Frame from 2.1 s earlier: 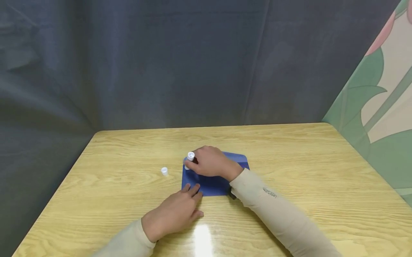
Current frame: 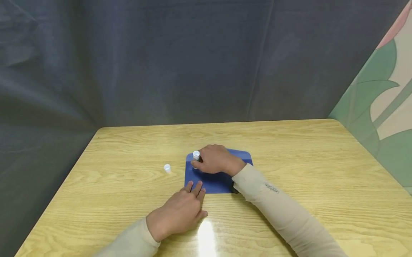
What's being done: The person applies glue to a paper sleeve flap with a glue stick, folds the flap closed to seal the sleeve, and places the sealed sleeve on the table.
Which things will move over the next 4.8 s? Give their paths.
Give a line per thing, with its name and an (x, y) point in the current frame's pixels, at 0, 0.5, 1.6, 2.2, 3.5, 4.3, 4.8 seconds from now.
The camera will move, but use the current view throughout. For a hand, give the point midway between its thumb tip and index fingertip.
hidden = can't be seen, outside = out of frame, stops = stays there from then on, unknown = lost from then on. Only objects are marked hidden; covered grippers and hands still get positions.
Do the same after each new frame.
glue stick: (196, 158) (213, 158) (250, 158) (254, 157) (253, 156) (235, 157) (194, 159)
right hand: (204, 166) (221, 165) (258, 163) (261, 163) (258, 162) (242, 162) (202, 166)

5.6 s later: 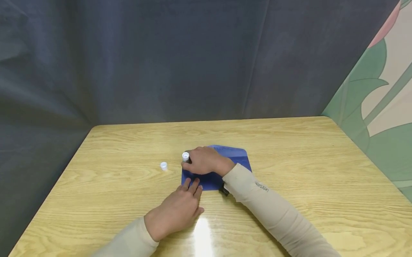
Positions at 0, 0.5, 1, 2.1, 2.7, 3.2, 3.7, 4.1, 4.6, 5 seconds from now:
glue stick: (185, 159) (186, 159) (197, 157) (243, 156) (247, 155) (248, 155) (250, 155) (250, 156) (220, 152) (189, 152)
right hand: (193, 166) (194, 166) (206, 165) (250, 164) (254, 162) (256, 162) (258, 162) (258, 161) (228, 160) (197, 159)

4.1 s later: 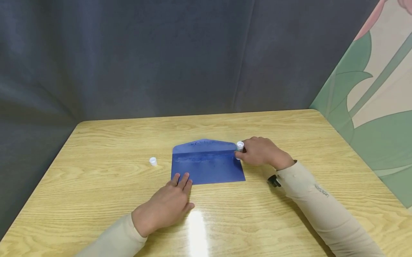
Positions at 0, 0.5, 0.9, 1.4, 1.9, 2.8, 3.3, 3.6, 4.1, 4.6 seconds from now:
glue stick: (239, 150) (209, 147) (178, 148) (173, 150) (182, 148) (218, 147) (235, 147) (238, 147) (239, 149) (240, 150)
right hand: (247, 155) (217, 154) (186, 155) (181, 156) (189, 155) (225, 155) (241, 154) (245, 154) stops

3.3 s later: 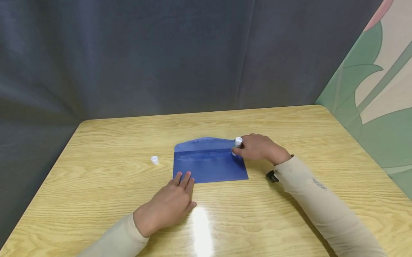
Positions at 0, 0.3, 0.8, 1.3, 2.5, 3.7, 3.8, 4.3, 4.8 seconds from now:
glue stick: (237, 145) (240, 145) (241, 148) (243, 148) (252, 165) (250, 168) stops
left hand: (199, 192) (199, 191) (199, 191) (199, 192) (199, 193) (204, 153) (205, 153) (205, 156) (205, 163)
right hand: (244, 152) (247, 152) (248, 154) (249, 155) (258, 170) (254, 172) (254, 173) (249, 171) (250, 175)

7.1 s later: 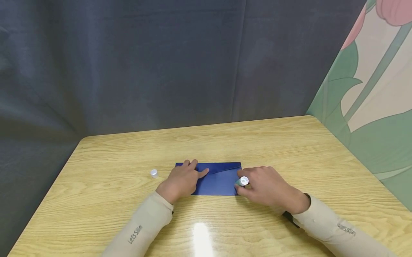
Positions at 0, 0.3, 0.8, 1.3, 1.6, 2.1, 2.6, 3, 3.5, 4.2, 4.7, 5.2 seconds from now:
left hand: (207, 174) (208, 175) (206, 178) (209, 176) (209, 177) (213, 177) (215, 179) (216, 179) (218, 175) (221, 180) (224, 179) (230, 180)

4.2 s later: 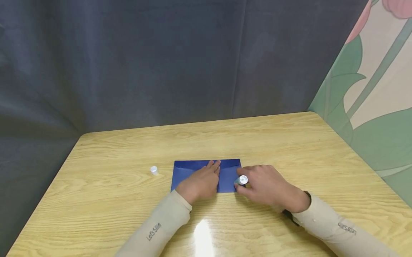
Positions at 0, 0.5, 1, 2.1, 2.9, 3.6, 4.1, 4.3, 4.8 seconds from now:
left hand: (221, 177) (225, 177) (230, 177) (239, 170) (241, 173) (242, 172) (235, 177) (234, 177) (228, 177)
right hand: (245, 185) (245, 186) (244, 185) (247, 185) (247, 184) (243, 179) (241, 184) (241, 183) (237, 174)

